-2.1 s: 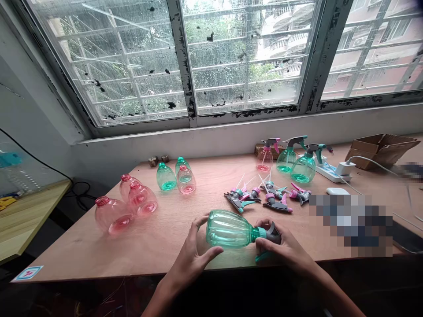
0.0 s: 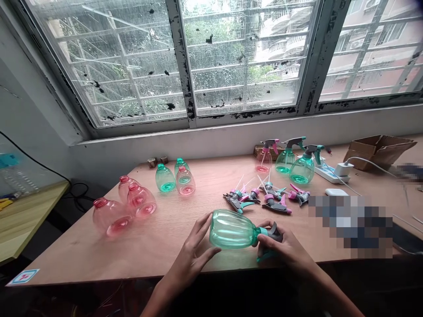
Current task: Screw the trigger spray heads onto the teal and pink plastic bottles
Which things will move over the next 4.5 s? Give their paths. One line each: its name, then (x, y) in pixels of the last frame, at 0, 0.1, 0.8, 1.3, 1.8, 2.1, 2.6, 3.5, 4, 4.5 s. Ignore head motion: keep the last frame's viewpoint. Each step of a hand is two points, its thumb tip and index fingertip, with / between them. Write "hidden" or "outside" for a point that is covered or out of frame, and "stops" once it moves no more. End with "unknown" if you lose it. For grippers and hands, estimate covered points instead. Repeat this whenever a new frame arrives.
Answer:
teal plastic bottle: (232, 230) (231, 229) (223, 256) (220, 266) (238, 172) (248, 155) (247, 162) stops
teal and gray trigger spray head: (270, 237) (270, 236) (273, 276) (269, 254) (263, 157) (253, 139) stops
pink plastic bottle: (185, 181) (185, 181) (185, 181) (185, 181) (185, 181) (185, 181) (185, 181) (199, 202) (211, 216) (209, 215)
pink and gray trigger spray head: (276, 207) (276, 207) (276, 207) (276, 207) (276, 207) (276, 207) (276, 207) (277, 209) (284, 216) (283, 220)
left hand: (218, 246)/(215, 215) (218, 247)/(214, 216) (196, 238)/(212, 219) (197, 275)/(199, 233) (209, 232)/(208, 216) (222, 249)/(225, 233) (204, 221)/(208, 212) (204, 198)/(195, 179) (210, 228)/(202, 204) (205, 227)/(199, 201)
right hand: (257, 235)/(257, 234) (256, 235)/(258, 235) (254, 281)/(255, 259) (263, 266)/(252, 250) (262, 155)/(262, 153) (252, 140)/(255, 135) (247, 145)/(253, 141) (270, 211)/(270, 198) (279, 209)/(276, 201) (279, 210)/(274, 214)

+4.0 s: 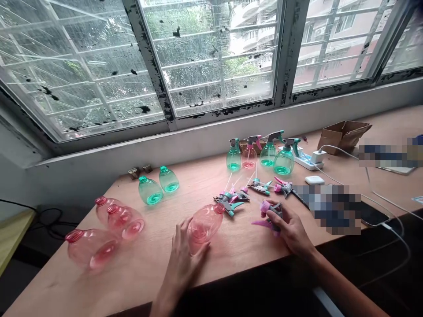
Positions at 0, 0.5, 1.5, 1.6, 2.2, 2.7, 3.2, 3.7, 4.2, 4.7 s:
pink plastic bottle: (204, 225) (202, 225) (211, 233) (212, 234) (216, 238) (217, 238) (220, 238) stops
pink and gray trigger spray head: (272, 215) (272, 219) (252, 226) (252, 229) (255, 237) (256, 238) (257, 232) stops
right hand: (267, 210)/(264, 202) (267, 211)/(263, 215) (241, 233)/(241, 221) (240, 235)/(240, 223) (241, 243)/(239, 236) (241, 242)/(240, 237) (245, 234)/(244, 232) (241, 239)/(240, 234) (244, 235)/(243, 232) (245, 236)/(243, 231)

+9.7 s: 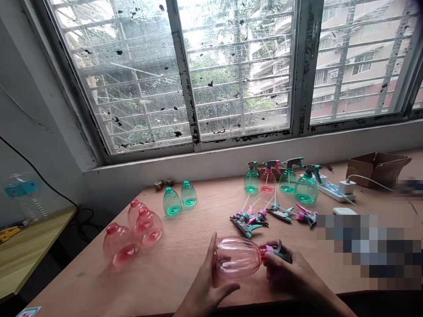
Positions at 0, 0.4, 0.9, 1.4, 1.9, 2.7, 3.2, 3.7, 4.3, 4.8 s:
left hand: (239, 287)/(213, 234) (236, 283)/(215, 234) (236, 280)/(216, 235) (236, 279)/(217, 235) (233, 277)/(217, 235) (235, 268)/(217, 232) (234, 266)/(218, 233) (233, 266)/(221, 233) (238, 275)/(218, 230) (238, 275)/(217, 230)

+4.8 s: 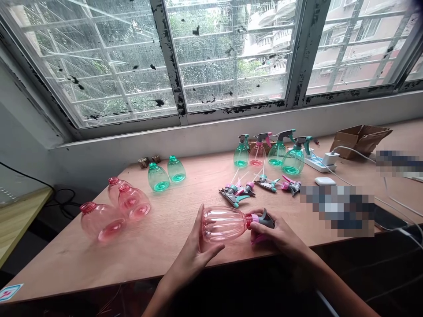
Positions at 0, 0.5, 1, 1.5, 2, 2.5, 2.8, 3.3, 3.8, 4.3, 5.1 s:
left hand: (222, 243)/(203, 204) (223, 243)/(203, 206) (219, 241)/(205, 209) (222, 245)/(204, 207) (216, 235)/(206, 209) (219, 240)/(205, 210) (220, 242)/(202, 205) (223, 246)/(203, 205) (222, 245)/(203, 206) (223, 247)/(203, 206) (224, 251)/(203, 208)

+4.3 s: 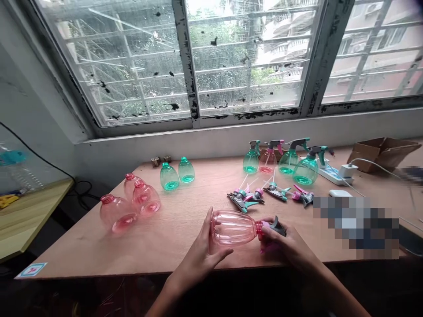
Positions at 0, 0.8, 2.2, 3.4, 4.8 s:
left hand: (231, 250)/(212, 207) (231, 253)/(213, 208) (229, 251)/(214, 209) (231, 254)/(215, 209) (233, 253)/(219, 212)
right hand: (262, 226)/(259, 228) (261, 226)/(258, 229) (263, 223)/(259, 226) (263, 221)/(260, 227) (263, 223)/(263, 238)

